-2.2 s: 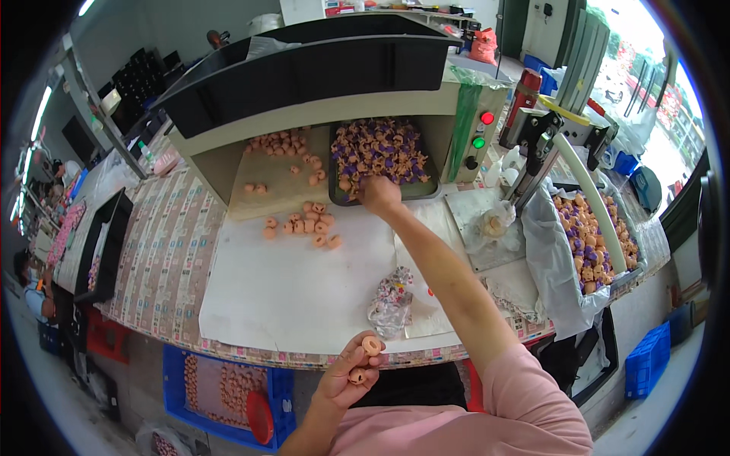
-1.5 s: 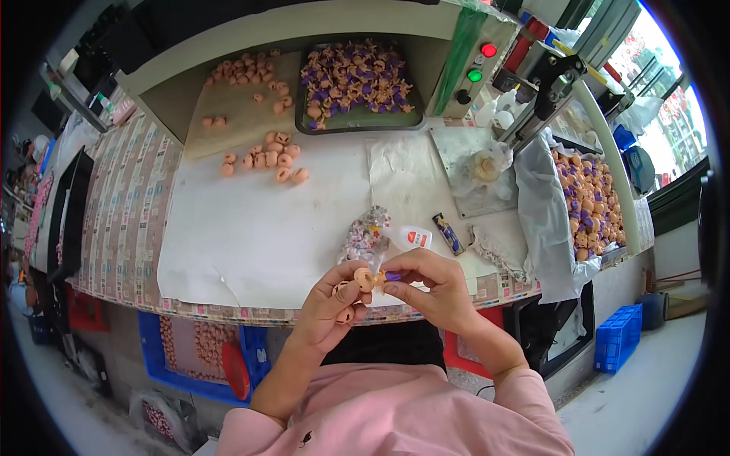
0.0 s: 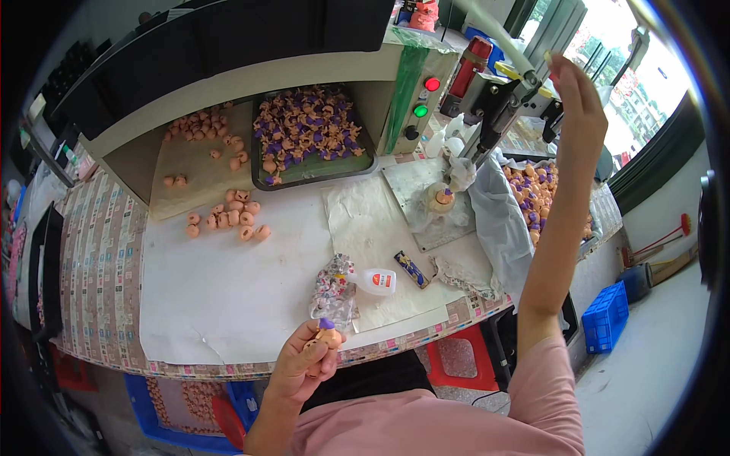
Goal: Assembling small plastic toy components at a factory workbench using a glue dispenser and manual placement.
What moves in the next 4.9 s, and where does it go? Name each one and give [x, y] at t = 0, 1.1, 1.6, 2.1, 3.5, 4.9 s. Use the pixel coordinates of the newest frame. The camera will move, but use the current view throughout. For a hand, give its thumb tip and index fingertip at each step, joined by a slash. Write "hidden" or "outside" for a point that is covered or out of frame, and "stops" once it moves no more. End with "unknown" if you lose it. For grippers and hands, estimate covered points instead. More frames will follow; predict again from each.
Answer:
white glue bottle: [378, 282] [378, 282] [378, 282] [378, 282] [393, 323] [393, 338]
cream press lever: [498, 36] [516, 52] [516, 52] [601, 152] [561, 171] [561, 171]
peach doll head: [331, 340] [435, 198] [449, 200] [440, 200] stops
purple and peach doll body: [326, 326] [450, 190] [466, 197] hidden hidden hidden
left hand: [320, 343]/[329, 327] [460, 200]/[454, 203] [467, 206]/[464, 192] [394, 231]/[391, 228] [299, 333]/[301, 315] [314, 339]/[312, 319]
right hand: [568, 72]/[560, 56] [550, 228]/[553, 215] [568, 163]/[578, 146] [637, 169]/[629, 147] [356, 344]/[374, 318] [363, 359]/[383, 335]

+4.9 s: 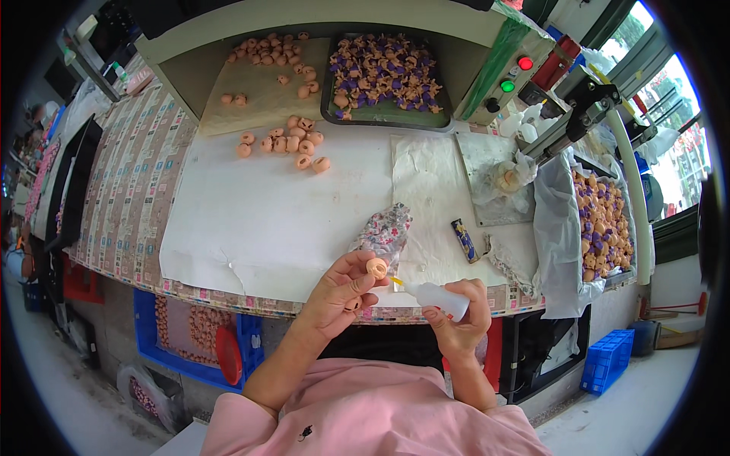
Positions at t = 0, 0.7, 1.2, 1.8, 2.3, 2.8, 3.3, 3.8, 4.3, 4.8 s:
white glue bottle: [441, 300] [441, 301] [446, 283] [428, 245] stops
peach doll head: [376, 268] [379, 267] [375, 268] [324, 262] [326, 266] [390, 280] [405, 307] [402, 311] [407, 315] [420, 312]
peach doll head: [352, 303] [355, 301] [352, 301] [332, 305] [312, 308] [365, 317] hidden hidden hidden hidden
purple and peach doll body: hidden hidden hidden hidden hidden [421, 277] [420, 308] [413, 314] [418, 316] [430, 311]
left hand: [369, 278]/[371, 256] [375, 282]/[370, 259] [371, 283]/[366, 258] [324, 272]/[323, 248] [319, 272]/[330, 253] [377, 278]/[391, 266] [402, 306]/[408, 298] [401, 310]/[404, 302] [405, 314]/[407, 305] [418, 312]/[418, 304]
right hand: [420, 311]/[447, 289] [424, 305]/[450, 286] [430, 285]/[455, 271] [429, 175]/[429, 160] [425, 100]/[421, 92] [426, 287]/[426, 266] [429, 314]/[428, 305] [420, 320]/[421, 316] [427, 320]/[427, 311] [436, 312]/[440, 310]

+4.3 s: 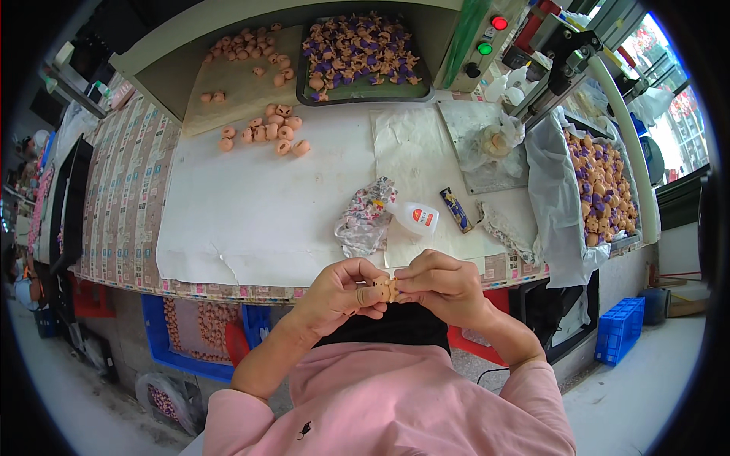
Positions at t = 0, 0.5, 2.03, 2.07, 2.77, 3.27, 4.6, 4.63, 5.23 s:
white glue bottle: [417, 218] [417, 218] [417, 218] [417, 218] [417, 218] [417, 218] [417, 218] [417, 218] [431, 243]
peach doll head: [382, 288] [389, 282] [387, 213] [390, 207] [495, 137] [497, 142] stops
peach doll head: hidden hidden [425, 255] [430, 248] hidden hidden [418, 177] [411, 186] [356, 267]
purple and peach doll body: [394, 290] [407, 283] [447, 195] [452, 189] [537, 130] [539, 137] hidden hidden hidden
left hand: [379, 287]/[382, 278] [393, 285]/[394, 276] [456, 220]/[450, 198] [462, 215]/[456, 193] [542, 145]/[535, 136] [537, 147]/[536, 132] [421, 149]/[422, 145] [411, 161]/[413, 154] [343, 271]/[357, 247]
right hand: [405, 293]/[402, 283] [415, 284]/[417, 282] [541, 152]/[543, 141] [549, 153]/[551, 141] [626, 204]/[628, 194] [632, 144]/[634, 130] [494, 233]/[500, 204] [472, 236]/[480, 205] [421, 273]/[435, 231]

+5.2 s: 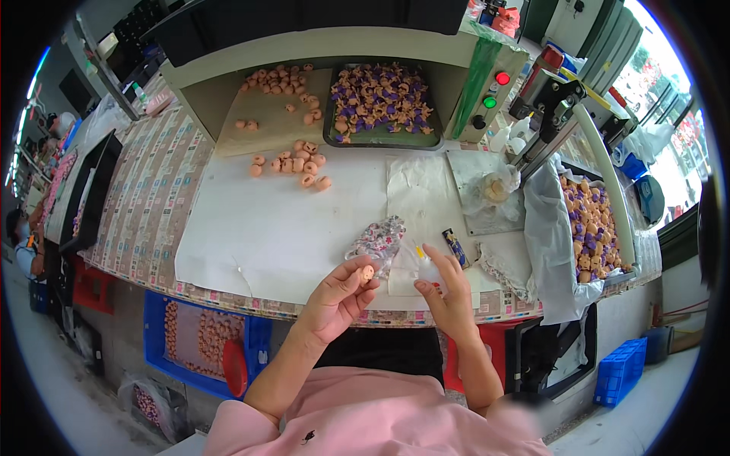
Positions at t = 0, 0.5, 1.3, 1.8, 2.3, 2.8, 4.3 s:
white glue bottle: [431, 274] [436, 293] [435, 297] [435, 297] [439, 307] [435, 309] [418, 237]
peach doll head: [365, 274] [378, 274] [379, 275] [381, 275] [382, 278] [382, 278] [365, 278]
left hand: [355, 275]/[367, 259] [372, 276]/[380, 262] [375, 277]/[382, 263] [376, 276]/[383, 264] [381, 284]/[382, 267] [383, 288]/[381, 269] [358, 285]/[365, 265]
right hand: [417, 283]/[429, 250] [413, 298]/[439, 277] [416, 295]/[435, 279] [415, 295]/[433, 278] [425, 301]/[444, 286] [420, 304]/[438, 289] [387, 123]/[390, 115]

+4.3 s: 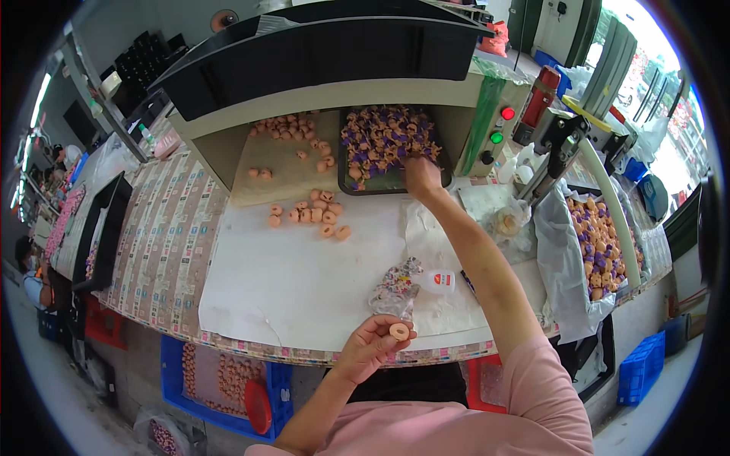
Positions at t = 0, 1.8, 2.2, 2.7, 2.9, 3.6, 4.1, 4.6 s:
peach doll head: [508, 223] [508, 223] [508, 223] [508, 223] [508, 223] [497, 298] [481, 329] [476, 345]
peach doll head: [399, 332] [450, 359] [454, 349] [421, 339] [441, 334] [540, 229] [552, 226] [573, 237]
purple and peach doll body: hidden hidden hidden [540, 226] [540, 226] [550, 299] [552, 324] [552, 345]
purple and peach doll body: hidden [460, 357] [451, 337] [415, 327] [435, 322] [532, 218] [548, 220] [579, 233]
left hand: [394, 339]/[398, 321] [446, 359]/[452, 349] [446, 350]/[454, 335] [414, 342]/[422, 327] [430, 336]/[437, 321] [533, 230]/[527, 224] [538, 230]/[539, 213] [604, 117]/[591, 122]
right hand: [404, 174]/[405, 165] [463, 365]/[464, 350] [651, 139]/[638, 119] [580, 213]/[580, 204] [537, 234]/[542, 220] [534, 304]/[538, 296] [534, 337]/[538, 323] [533, 357]/[538, 340]

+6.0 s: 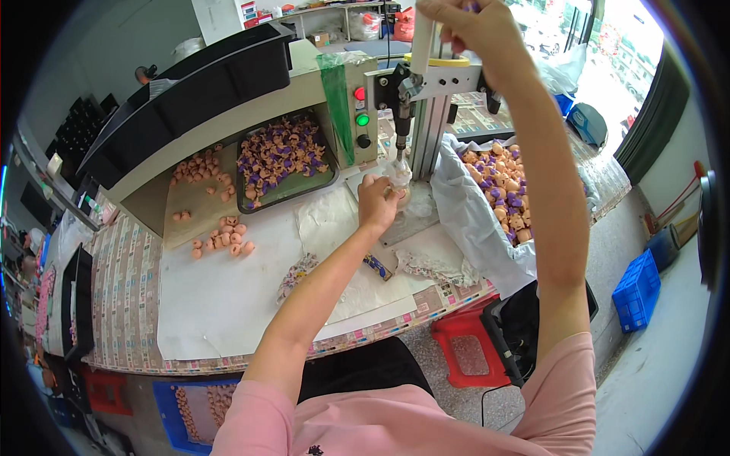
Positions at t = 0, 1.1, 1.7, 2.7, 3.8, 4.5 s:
cream press lever: [423, 40] [450, 162] stops
peach doll head: hidden [327, 333] [305, 363] [312, 359] [305, 363] [299, 359]
peach doll head: [400, 194] [385, 201] stops
purple and peach doll body: hidden [342, 327] [319, 358] [324, 356] [308, 355] [290, 356]
left hand: [401, 193]/[394, 185] [343, 337]/[335, 318] [313, 365]/[318, 350] [311, 360]/[324, 358] [317, 372]/[308, 356] [315, 368]/[295, 352]
right hand: outside [357, 310]/[336, 297] [328, 361]/[322, 350] [330, 362]/[327, 352] [322, 368]/[320, 357] [314, 362]/[308, 353]

